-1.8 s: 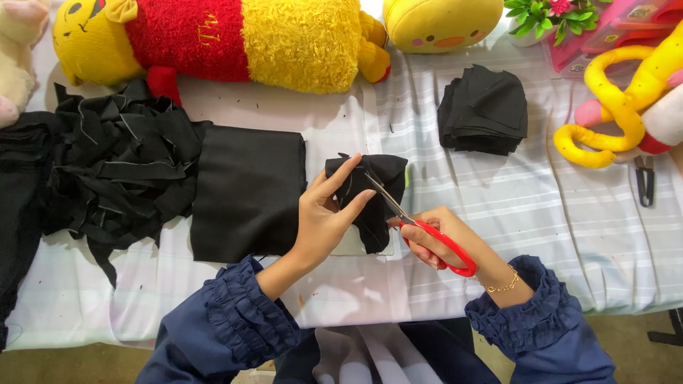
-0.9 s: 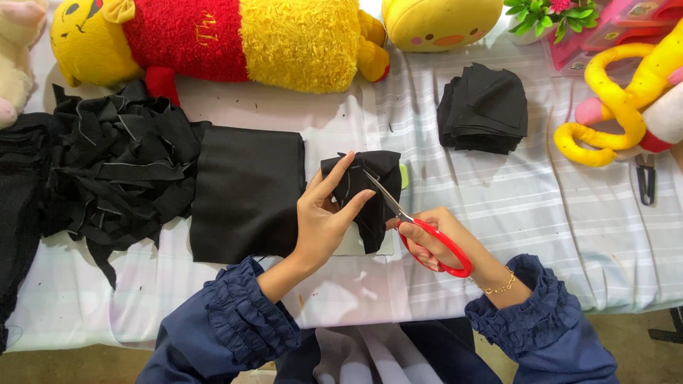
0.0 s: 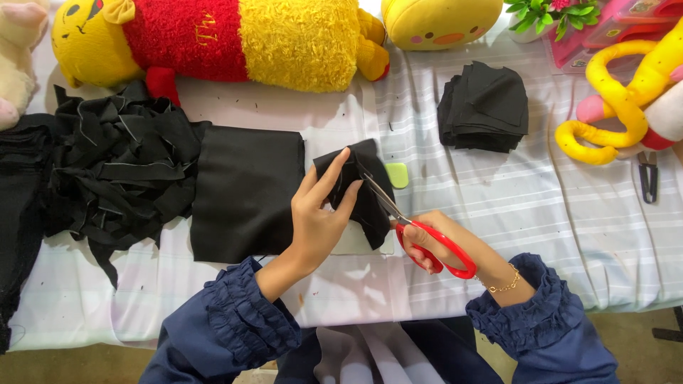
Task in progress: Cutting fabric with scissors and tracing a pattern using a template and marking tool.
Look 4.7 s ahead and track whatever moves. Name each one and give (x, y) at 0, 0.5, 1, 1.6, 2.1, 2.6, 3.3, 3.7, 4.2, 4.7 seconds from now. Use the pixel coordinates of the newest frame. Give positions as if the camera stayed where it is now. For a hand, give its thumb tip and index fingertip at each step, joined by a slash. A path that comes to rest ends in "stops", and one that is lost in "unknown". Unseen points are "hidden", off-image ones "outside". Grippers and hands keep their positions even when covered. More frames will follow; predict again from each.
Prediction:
red-handled scissors: (412, 227) (418, 223) (416, 226) (410, 228) (410, 227) (409, 226) (424, 233) (428, 237) (429, 238) (459, 246)
small black fabric piece with chalk outline: (356, 189) (353, 194) (355, 195) (358, 195) (358, 195) (359, 195) (362, 202) stops
left hand: (355, 182)/(343, 145) (353, 182)/(352, 146) (359, 187)/(356, 152) (374, 199)/(362, 157) (376, 199)/(359, 155) (380, 202)/(361, 155) (374, 212)/(378, 171) (370, 225)/(383, 185) (370, 228)/(383, 189) (370, 226)/(383, 178)
right hand: (403, 221)/(423, 257) (409, 222)/(419, 251) (398, 216)/(424, 258) (398, 216)/(411, 263) (400, 220)/(392, 251) (400, 213)/(405, 257) (414, 243)/(430, 264) (417, 246)/(408, 254) (417, 249)/(413, 253) (461, 286)/(427, 250)

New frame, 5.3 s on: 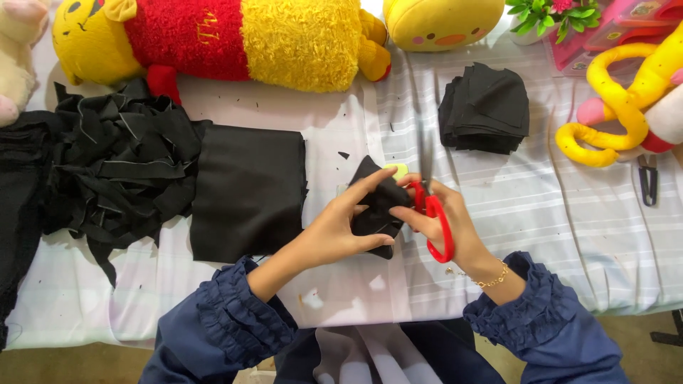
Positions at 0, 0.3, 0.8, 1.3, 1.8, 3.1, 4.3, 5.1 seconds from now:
red-handled scissors: (430, 203) (476, 179) (439, 199) (439, 202) (455, 190) (452, 186) (410, 225) (410, 222)
small black fabric piece with chalk outline: (377, 203) (396, 197) (355, 203) (370, 215) (384, 211) (380, 207) (344, 172) (349, 174)
left hand: (394, 244)/(393, 167) (373, 235)/(367, 226) (342, 171)/(332, 166) (377, 204)/(361, 177) (365, 183)/(364, 160) (382, 214)/(387, 200) (353, 182)/(353, 155) (353, 181)/(361, 170)
right hand: (392, 213)/(399, 182) (430, 184)/(445, 161) (413, 198)/(412, 188) (405, 231)/(410, 198) (415, 217)/(421, 182) (409, 201)/(425, 174) (406, 230)/(387, 239) (406, 224)/(392, 236)

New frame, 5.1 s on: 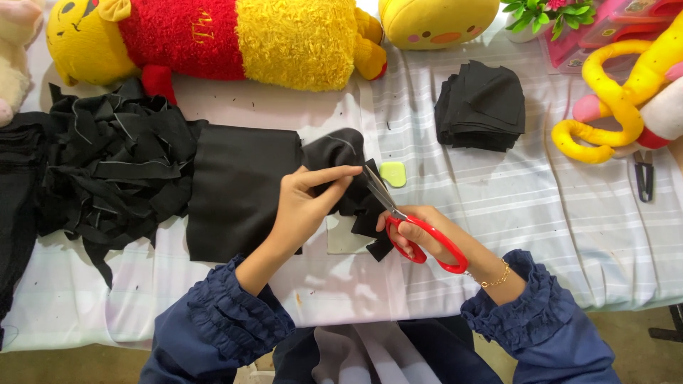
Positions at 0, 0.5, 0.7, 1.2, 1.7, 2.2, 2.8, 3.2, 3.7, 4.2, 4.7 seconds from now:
small black fabric piece with chalk outline: (344, 174) (346, 184) (343, 183) (343, 183) (340, 182) (340, 181) (340, 182) (344, 185) (350, 191) stops
left hand: (348, 181)/(356, 170) (360, 191)/(360, 170) (361, 191)/(357, 169) (361, 192)/(356, 151) (363, 190)/(350, 143) (362, 190)/(346, 143) (357, 184)/(347, 152) (358, 186)/(353, 155) (370, 197)/(358, 155) (374, 199)/(352, 150) (375, 199)/(352, 152)
right hand: (401, 223)/(388, 235) (401, 222)/(401, 240) (397, 224)/(396, 240) (397, 225)/(391, 240) (397, 220)/(392, 238) (394, 218)/(396, 241) (392, 221)/(393, 240) (401, 230)/(384, 240) (400, 223)/(396, 248) stops

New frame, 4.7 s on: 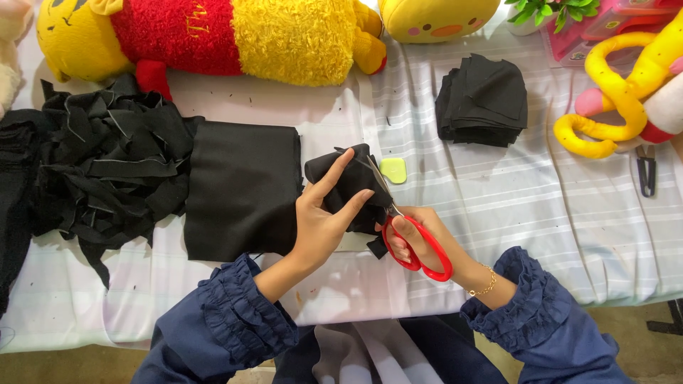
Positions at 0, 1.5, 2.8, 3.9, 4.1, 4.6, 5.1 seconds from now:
left hand: (373, 194)/(349, 147) (368, 195)/(353, 142) (373, 201)/(363, 143) (373, 203)/(355, 135) (374, 204)/(356, 137) (373, 200)/(352, 135) (355, 179)/(356, 151)
right hand: (394, 209)/(398, 244) (391, 214)/(402, 246) (395, 221)/(382, 239) (395, 214)/(382, 234) (394, 213)/(382, 234) (392, 211)/(392, 240) (395, 226)/(383, 243)

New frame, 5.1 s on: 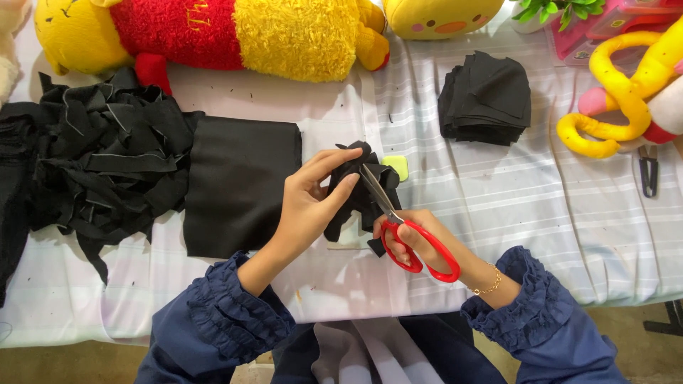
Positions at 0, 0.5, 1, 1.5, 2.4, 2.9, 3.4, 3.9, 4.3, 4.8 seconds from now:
red-handled scissors: (402, 225) (401, 224) (401, 222) (404, 220) (412, 213) (426, 198) (419, 201) (408, 219) (403, 223) (403, 223)
small black fabric piece with chalk outline: (357, 188) (363, 189) (364, 189) (361, 192) (369, 203) (367, 190) (369, 197) (336, 173) (343, 178) (350, 183)
left hand: (357, 177)/(359, 149) (359, 181)/(365, 150) (366, 191)/(364, 148) (360, 187)/(344, 138) (382, 230)/(376, 169) (355, 179)/(346, 153) (376, 208)/(375, 206) (348, 168)/(342, 136) (360, 181)/(356, 144) (362, 193)/(364, 151)
right hand: (397, 225)/(384, 242) (394, 226)/(384, 242) (391, 220)/(395, 248) (399, 219)/(386, 234) (392, 212)/(387, 211) (403, 196)/(400, 190) (398, 203)/(396, 200) (399, 225)/(380, 226) (398, 233)/(378, 233) (394, 230)/(388, 238)

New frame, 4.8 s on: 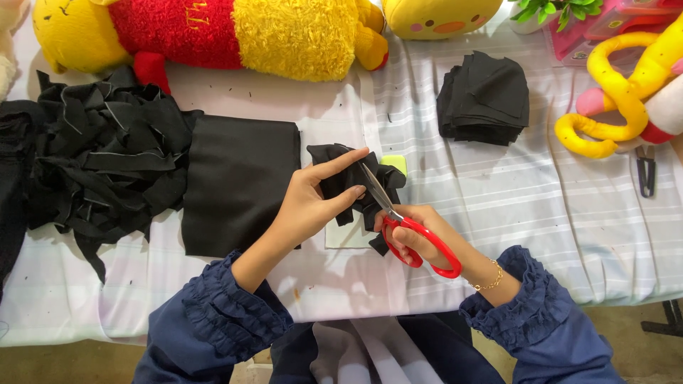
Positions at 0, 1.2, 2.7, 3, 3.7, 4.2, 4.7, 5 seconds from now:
small black fabric piece with chalk outline: (348, 181) (348, 183) (358, 188) (358, 189) (358, 187) (358, 188) (363, 192) (364, 192)
left hand: (360, 192)/(363, 149) (366, 194)/(362, 146) (378, 203)/(367, 140) (378, 204)/(366, 142) (377, 201)/(366, 142) (369, 187)/(360, 143) (377, 196)/(365, 145) (377, 199)/(361, 148)
right hand: (392, 229)/(386, 237) (392, 213)/(391, 237) (398, 219)/(395, 241) (396, 218)/(394, 241) (395, 214)/(390, 239) (399, 233)/(378, 238) (395, 224)/(389, 245) (396, 216)/(389, 245)

